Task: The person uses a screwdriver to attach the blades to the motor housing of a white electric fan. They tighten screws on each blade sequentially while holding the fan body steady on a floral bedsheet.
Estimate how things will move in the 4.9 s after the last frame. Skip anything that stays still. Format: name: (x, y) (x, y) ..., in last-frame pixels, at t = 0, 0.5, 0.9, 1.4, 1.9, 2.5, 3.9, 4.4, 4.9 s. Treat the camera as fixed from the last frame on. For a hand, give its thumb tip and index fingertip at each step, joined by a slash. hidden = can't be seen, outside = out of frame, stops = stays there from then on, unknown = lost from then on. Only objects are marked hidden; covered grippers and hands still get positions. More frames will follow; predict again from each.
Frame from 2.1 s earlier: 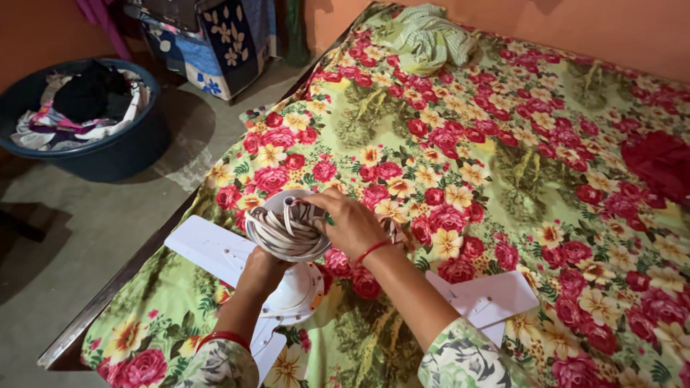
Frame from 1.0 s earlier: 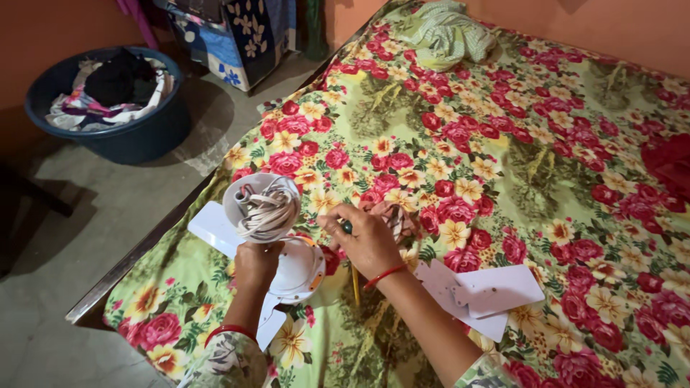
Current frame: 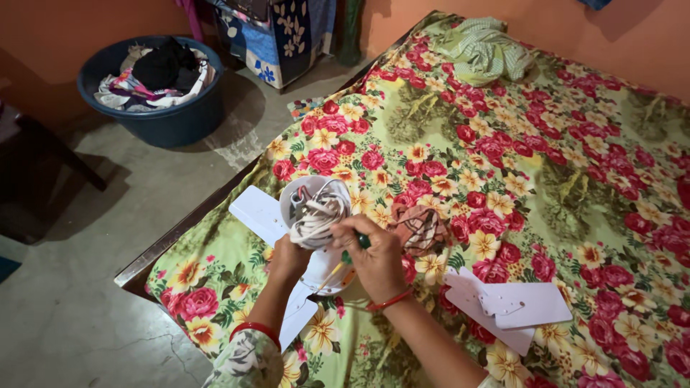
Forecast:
white electric fan with coiled cord: (318, 250) (322, 242) (323, 240) (314, 245) (306, 251) (309, 255) (304, 252) stops
green and yellow screwdriver: (344, 261) (354, 255) (350, 254) (329, 252) (309, 253) (312, 265) (290, 253) (290, 250) (291, 247)
left hand: (315, 240)/(311, 232) (324, 234)/(317, 213) (321, 237)/(312, 218) (308, 241)/(302, 238) (310, 310)/(316, 287) (303, 311)/(306, 305) (303, 265)/(301, 263) stops
right hand: (335, 229)/(334, 230) (353, 228)/(358, 226) (355, 245)/(354, 243) (330, 239)/(337, 239) (306, 250)/(316, 240) (316, 265)/(317, 253) (276, 249)/(298, 223) (283, 248)/(292, 230) (280, 240)/(303, 227)

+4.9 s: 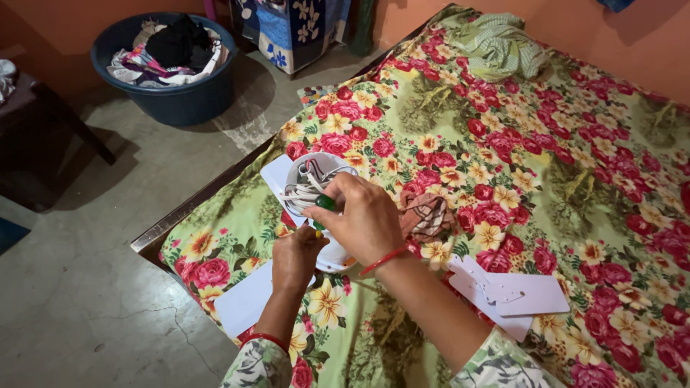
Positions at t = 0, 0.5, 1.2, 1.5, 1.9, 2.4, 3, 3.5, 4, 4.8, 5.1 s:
green and yellow screwdriver: (320, 219) (321, 220) (322, 224) (323, 223) (328, 224) (336, 220) (338, 223) (331, 224) (321, 227) (308, 226) (304, 227)
left hand: (325, 241)/(317, 238) (322, 243)/(315, 242) (323, 241)/(316, 239) (326, 242)/(314, 241) (326, 240)/(316, 242) (332, 240)/(325, 237) (332, 239)/(323, 236) (327, 244)/(319, 239) (319, 245)/(315, 243) (314, 245)/(308, 243) (310, 244)/(305, 240)
right hand: (310, 212)/(332, 201) (308, 221)/(313, 198) (312, 224)/(313, 207) (313, 213)/(330, 204) (319, 216)/(328, 202) (332, 208)/(342, 194) (328, 213)/(345, 198) (322, 218)/(346, 202) (318, 221)/(313, 200) (300, 228)/(320, 215) (299, 231)/(312, 206)

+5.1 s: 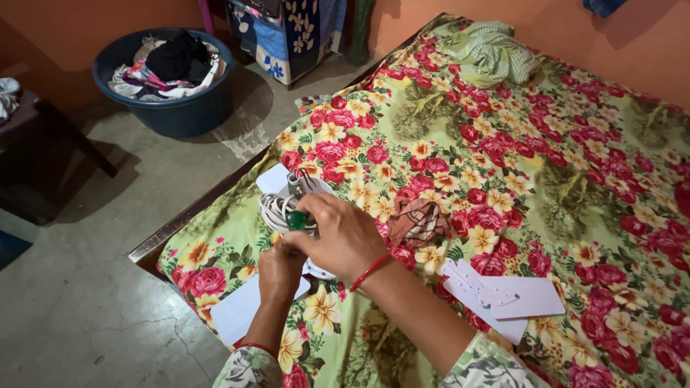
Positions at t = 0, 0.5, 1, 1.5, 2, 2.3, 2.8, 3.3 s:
green and yellow screwdriver: (296, 231) (310, 233) (315, 232) (326, 228) (326, 230) (326, 229) (354, 218) (353, 273)
left hand: (305, 249)/(301, 244) (314, 250)/(303, 245) (316, 250)/(308, 245) (313, 249)/(309, 247) (314, 246)/(313, 249) (309, 240)/(300, 236) (308, 235)/(301, 224) (299, 236)/(297, 223)
right hand: (291, 235)/(304, 210) (309, 226)/(311, 206) (309, 230)/(320, 211) (325, 221)/(332, 197) (335, 223)/(320, 202) (331, 224)/(319, 207) (364, 185)/(358, 166) (328, 209)/(331, 202)

